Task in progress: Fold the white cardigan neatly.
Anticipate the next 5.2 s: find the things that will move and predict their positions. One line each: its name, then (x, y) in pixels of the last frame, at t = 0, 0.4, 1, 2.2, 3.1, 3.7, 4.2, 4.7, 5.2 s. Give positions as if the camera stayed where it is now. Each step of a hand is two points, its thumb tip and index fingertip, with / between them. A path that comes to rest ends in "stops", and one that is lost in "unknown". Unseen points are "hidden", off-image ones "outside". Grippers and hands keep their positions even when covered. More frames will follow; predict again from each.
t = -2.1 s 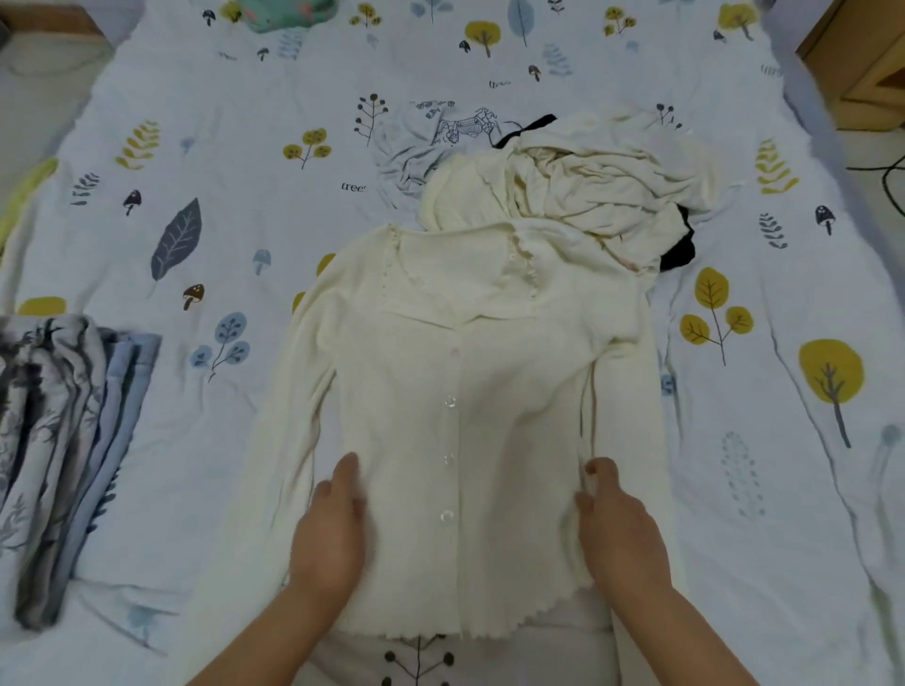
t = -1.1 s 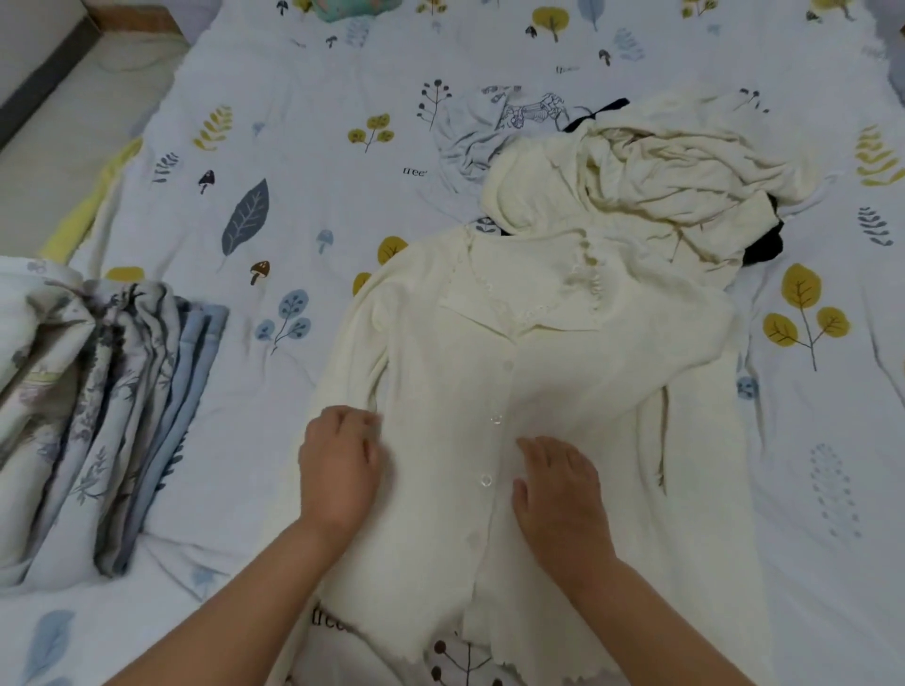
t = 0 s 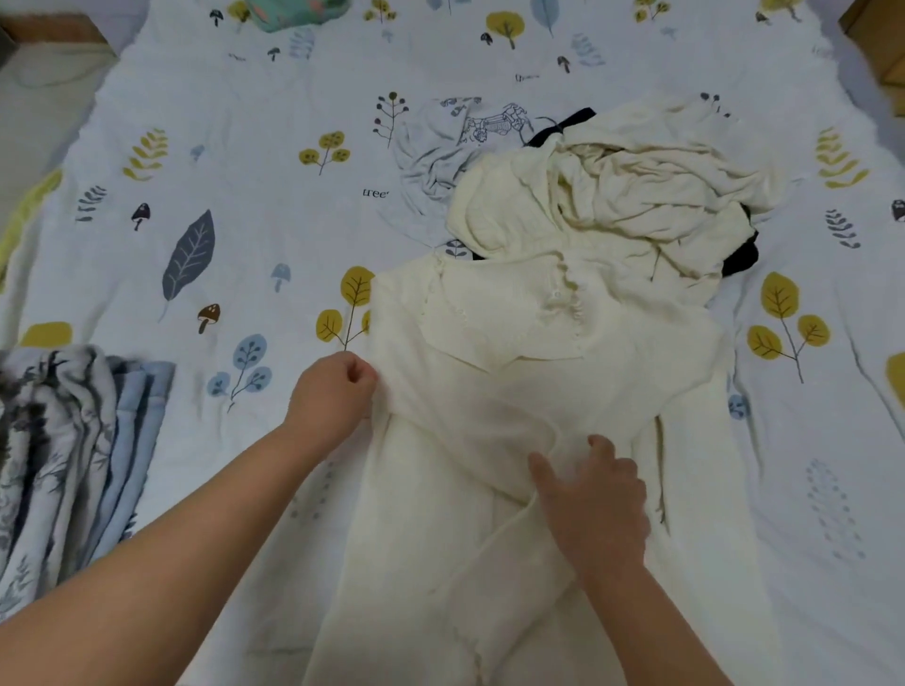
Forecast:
white buttoned cardigan: (509, 460) (505, 456) (507, 457) (523, 472) (514, 476) (503, 468) (501, 461) (502, 449) (502, 453)
left hand: (361, 370)/(368, 383) (374, 342)/(360, 348) (412, 353)/(408, 355) (600, 515)/(610, 477) (471, 505)/(449, 504) (412, 508)/(406, 515) (393, 487)/(393, 475) (414, 477)/(403, 475) (396, 470)/(398, 475)
right hand: (533, 452)/(591, 440) (569, 498)/(544, 460) (607, 524)/(600, 528) (788, 514)/(797, 528) (510, 580)/(509, 534) (383, 627)/(383, 578) (650, 357)/(633, 338) (649, 265)/(685, 262) (612, 345)/(639, 350)

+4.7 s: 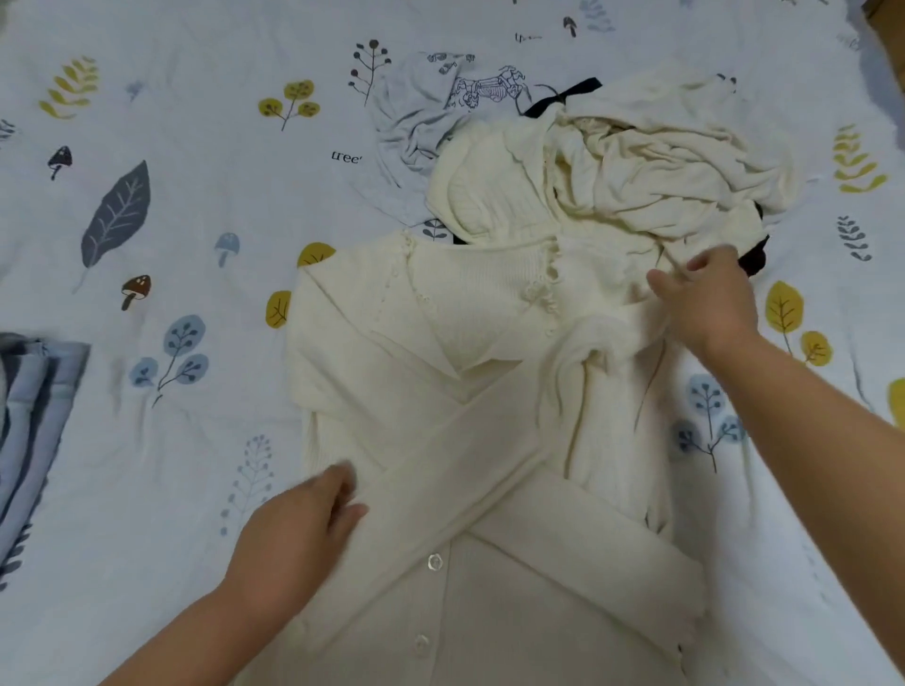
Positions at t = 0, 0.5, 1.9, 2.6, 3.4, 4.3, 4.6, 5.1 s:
white buttoned cardigan: (470, 467) (468, 470) (469, 487) (479, 395) (470, 362) (426, 516) (424, 491) (433, 482)
left hand: (366, 496)/(353, 492) (345, 486)/(348, 491) (230, 605)/(340, 533) (319, 411)/(321, 406) (343, 363)/(283, 356) (269, 452)/(243, 479) (208, 373)/(224, 391) (395, 461)/(394, 405)
right hand: (650, 264)/(689, 263) (600, 352)/(629, 359) (710, 664)/(626, 548) (680, 402)/(652, 398) (593, 387)/(664, 372) (561, 459)/(587, 437) (646, 390)/(636, 406) (440, 471)/(465, 413)

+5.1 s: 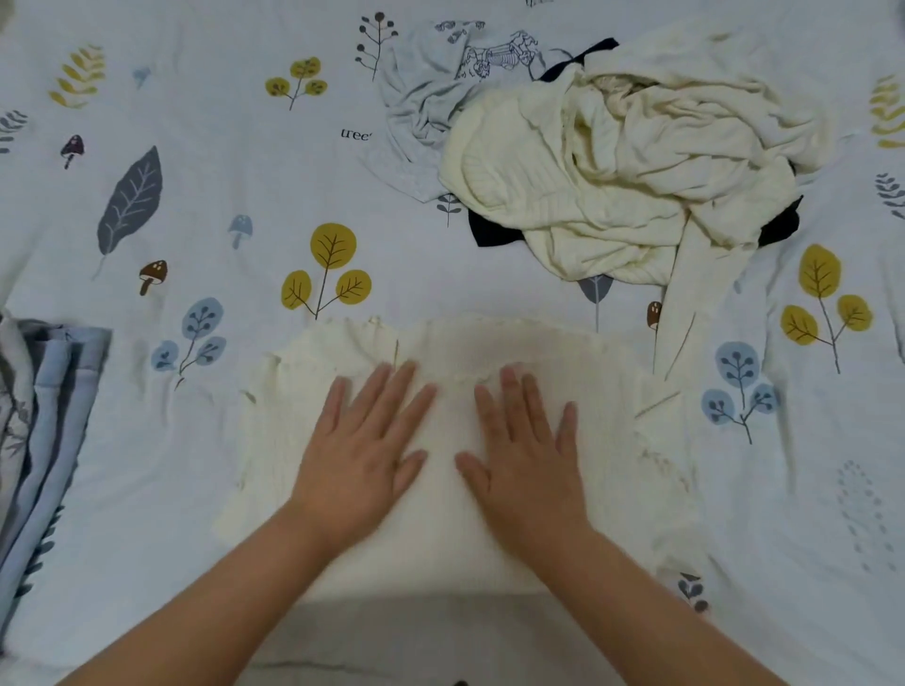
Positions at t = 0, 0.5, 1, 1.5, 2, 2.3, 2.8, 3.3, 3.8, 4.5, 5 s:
white buttoned cardigan: (452, 460) (452, 460) (452, 460) (468, 457) (381, 434) (376, 449) (359, 450) (359, 450) (342, 467) outside outside
left hand: (419, 436)/(416, 381) (360, 356)/(349, 322) (404, 542)/(385, 479) (469, 532)/(452, 489) (311, 429)/(368, 427) (326, 465)/(314, 428) (287, 441)/(248, 370) (314, 494)/(301, 434) (288, 475)/(284, 448) outside unknown
right hand: (465, 447)/(488, 389) (485, 477)/(509, 413) (553, 528)/(571, 477) (605, 531)/(628, 542) (348, 570)/(368, 514) (283, 596)/(281, 511) (390, 428)/(441, 381) (348, 516)/(391, 470) (372, 490)/(416, 438) unknown

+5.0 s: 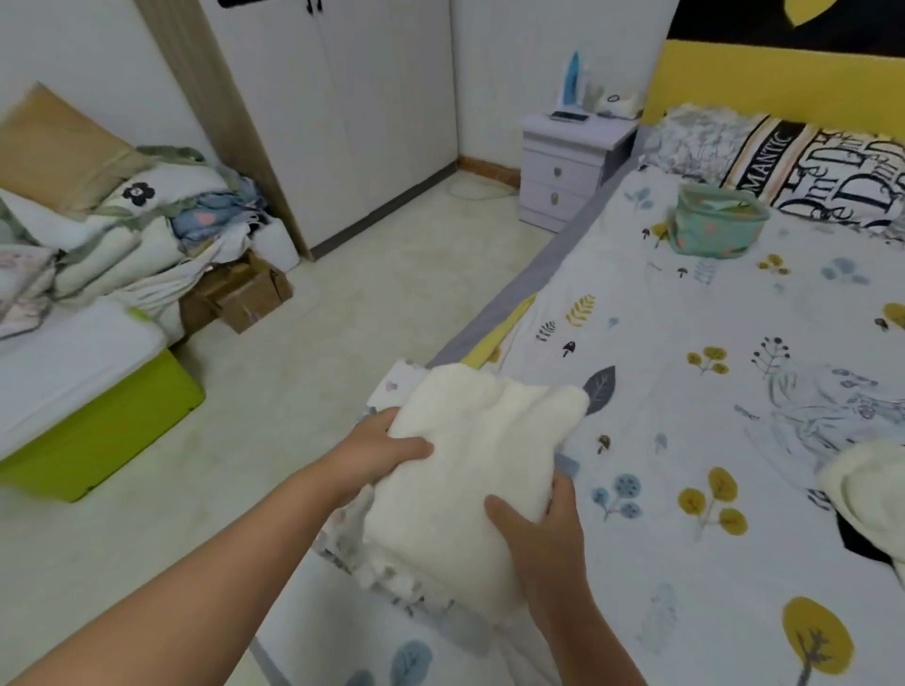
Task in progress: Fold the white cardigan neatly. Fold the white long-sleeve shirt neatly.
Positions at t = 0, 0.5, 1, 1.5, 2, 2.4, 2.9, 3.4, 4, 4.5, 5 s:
white buttoned cardigan: (467, 481) (409, 455) (409, 446) (409, 446) (409, 446) (409, 446) hidden hidden hidden hidden hidden
left hand: (434, 448)/(433, 423) (366, 431)/(348, 410) (379, 461)/(387, 426) (364, 464)/(357, 474) (517, 509)/(518, 481) outside/(893, 642) outside outside outside outside unknown
right hand: (488, 495)/(528, 456) (399, 491)/(446, 473) (384, 510)/(421, 475) (412, 533)/(418, 511) (590, 566)/(582, 538) outside outside outside outside outside unknown

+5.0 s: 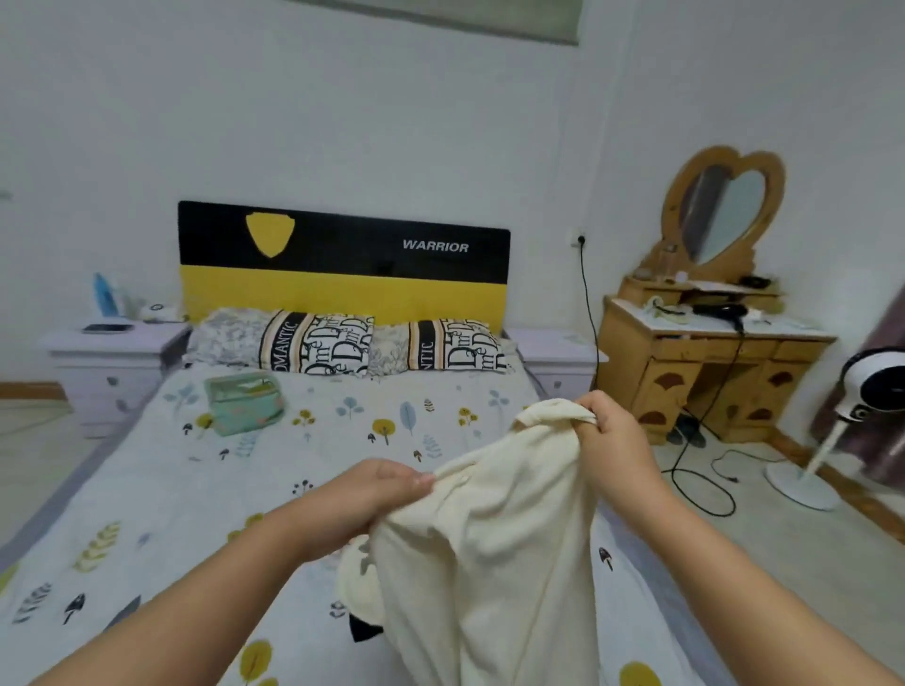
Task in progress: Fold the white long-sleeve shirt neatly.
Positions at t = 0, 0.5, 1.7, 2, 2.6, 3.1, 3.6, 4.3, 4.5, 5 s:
white long-sleeve shirt: (495, 559) (394, 561) (430, 586) (466, 591) outside outside outside outside outside outside
left hand: (446, 485)/(424, 510) (464, 359)/(466, 381) (506, 361)/(508, 387) (451, 623)/(443, 587) (375, 494)/(394, 498) (212, 485)/(268, 437) (92, 475)/(120, 487) outside/(102, 645) outside (125, 684)/outside
right hand: (578, 415)/(561, 422) (413, 458)/(411, 451) (547, 371)/(540, 397) (659, 249)/(627, 266) (712, 411)/(706, 457) (658, 477)/(715, 514) (713, 482)/(689, 497) (670, 585)/(674, 604) outside (565, 666)/outside

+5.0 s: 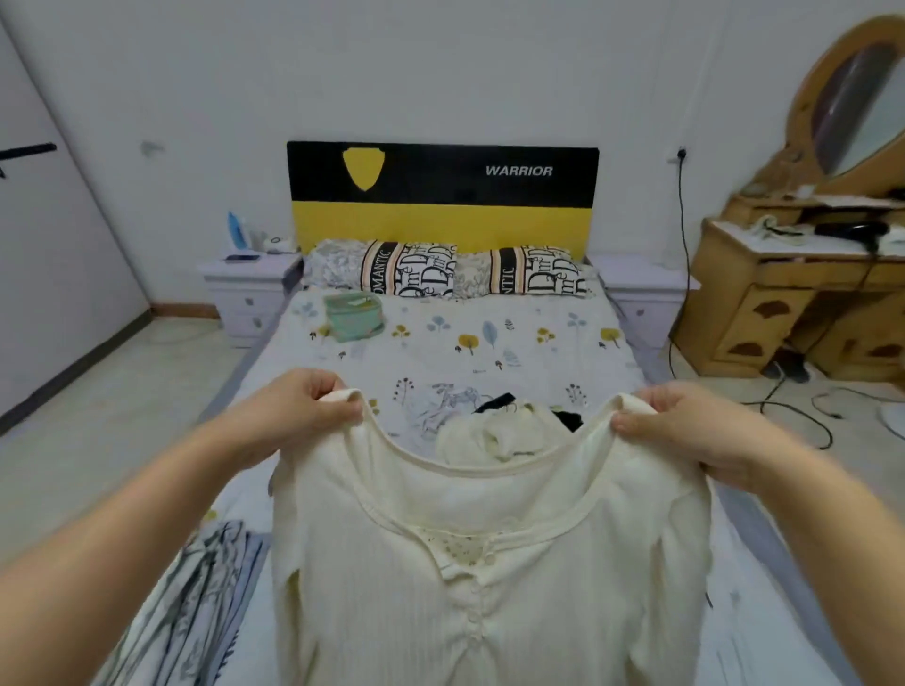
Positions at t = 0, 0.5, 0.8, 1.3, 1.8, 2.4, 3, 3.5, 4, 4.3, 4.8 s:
white long-sleeve shirt: (481, 608) (459, 660) (461, 614) (454, 644) (466, 620) (468, 660) (468, 660) (467, 665) (471, 646) (473, 654) (480, 670)
left hand: (364, 411)/(347, 421) (362, 528)/(366, 530) (385, 478)/(386, 483) (390, 524)/(384, 531) (402, 512)/(392, 490) (410, 667)/(398, 634) outside/(405, 682) (338, 659)/(328, 629) (408, 579)/(410, 561) (396, 556)/(405, 551) (404, 657)/(385, 627)
right hand: (611, 427)/(612, 448) (561, 546)/(561, 550) (535, 479)/(535, 489) (520, 532)/(536, 531) (506, 515)/(522, 498) (520, 647)/(532, 619) outside/(494, 650) outside/(447, 675) (369, 621)/(382, 580) (441, 591)/(440, 587) outside/(447, 664)

